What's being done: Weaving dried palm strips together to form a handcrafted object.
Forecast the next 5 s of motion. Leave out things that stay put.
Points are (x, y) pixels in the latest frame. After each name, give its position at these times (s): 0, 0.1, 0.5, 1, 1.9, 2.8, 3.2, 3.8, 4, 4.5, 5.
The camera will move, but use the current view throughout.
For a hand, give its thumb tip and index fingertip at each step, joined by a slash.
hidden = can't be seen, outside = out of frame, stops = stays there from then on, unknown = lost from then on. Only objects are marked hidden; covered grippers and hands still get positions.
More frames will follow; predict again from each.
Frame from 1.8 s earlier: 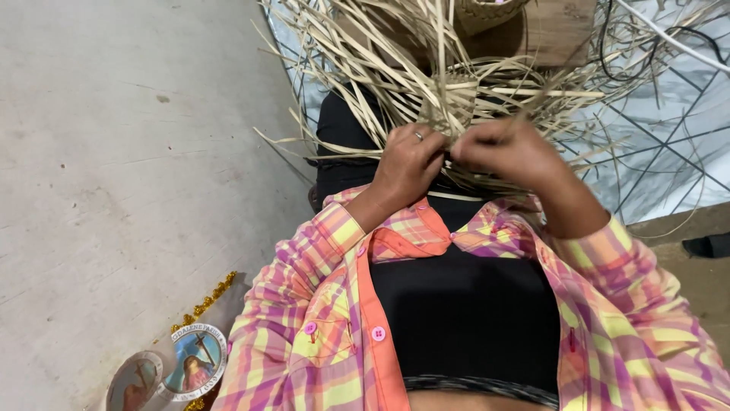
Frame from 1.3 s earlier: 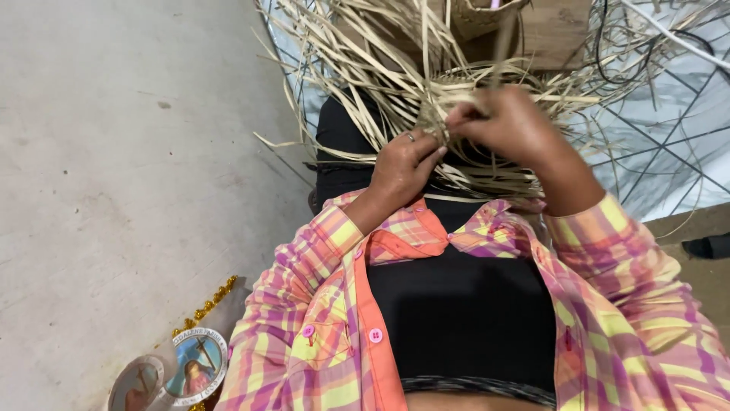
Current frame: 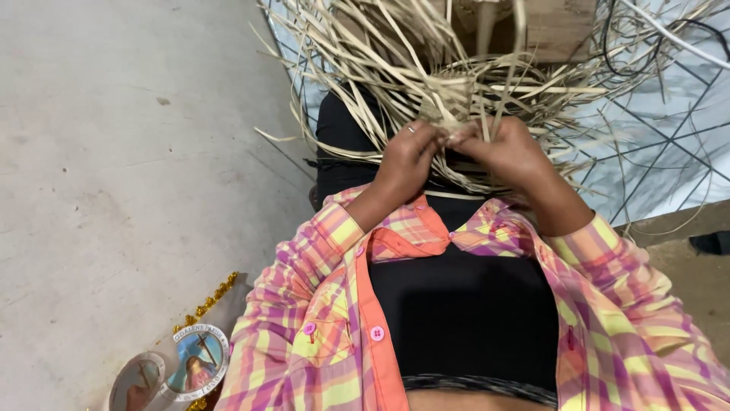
left hand: (441, 140)/(445, 139) (442, 142)/(443, 141) (446, 144)/(444, 143) (450, 144)/(444, 143) (448, 141)/(446, 139) (455, 148)/(437, 155) (454, 142)/(454, 135) (455, 130)/(454, 133) (461, 137)/(458, 130) (459, 131)/(458, 125) (440, 120)/(444, 114)
right hand: (449, 149)/(456, 147) (454, 139)/(458, 135) (459, 134)/(467, 120) (475, 156)/(478, 146) (453, 137)/(460, 133) (457, 121)/(454, 122) (467, 166)/(479, 141) (466, 159)/(473, 155) (468, 135)/(473, 127) (469, 162)/(474, 151) (450, 166)/(458, 162)

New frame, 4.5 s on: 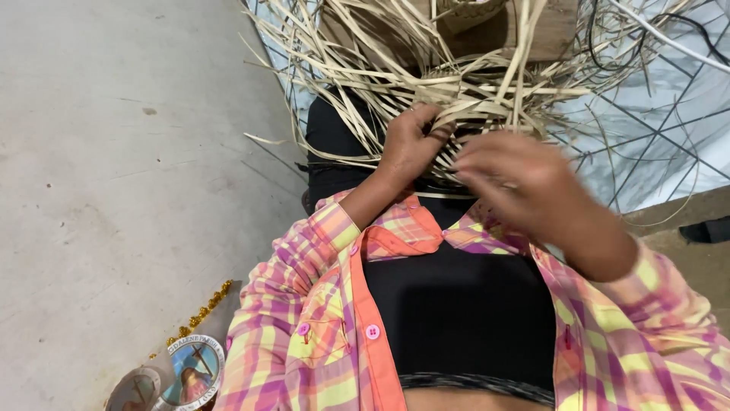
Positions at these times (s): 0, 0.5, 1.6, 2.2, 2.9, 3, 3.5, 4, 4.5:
partly woven palm piece with loose strips: (443, 97) (437, 95) (439, 108) (425, 110) (417, 117) (417, 117) (418, 117) (430, 106) (436, 98)
left hand: (450, 125)/(450, 119) (431, 114)/(435, 108) (428, 117)/(429, 113) (291, 61)/(303, 53) (407, 147)/(409, 141) (406, 147)/(406, 142) (392, 155)/(387, 154) (418, 137)/(416, 135) (446, 141)/(445, 122)
right hand: (460, 157)/(464, 145) (443, 161)/(451, 157) (446, 143)/(446, 141) (446, 148)/(454, 149) (434, 131)/(404, 85) (437, 132)/(410, 87) (434, 133)/(416, 91) (469, 106)/(462, 96) (468, 120)/(471, 107)

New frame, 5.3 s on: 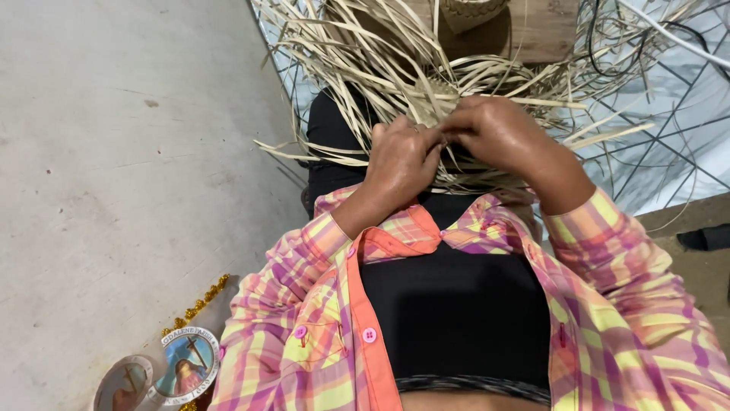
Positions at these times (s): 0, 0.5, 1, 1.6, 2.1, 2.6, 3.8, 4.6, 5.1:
left hand: (438, 148)/(439, 145) (334, 160)/(336, 159) (410, 137)/(404, 130) (422, 153)/(420, 154) (430, 156)/(427, 158) (425, 156)/(423, 160) (433, 149)/(435, 144) (433, 151)/(434, 144) (437, 141)/(438, 140)
right hand: (451, 138)/(446, 132) (458, 130)/(453, 126) (437, 132)/(434, 122) (425, 138)/(429, 145) (427, 143)/(436, 136) (439, 188)/(447, 188) (467, 136)/(469, 131) (454, 184)/(458, 179) (454, 153)/(461, 151)

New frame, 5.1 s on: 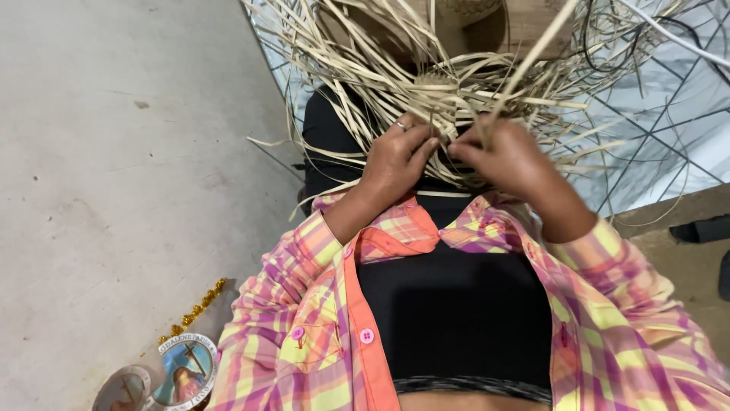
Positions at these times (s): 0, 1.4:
right hand: (453, 150)/(460, 148) (457, 176)/(463, 173)

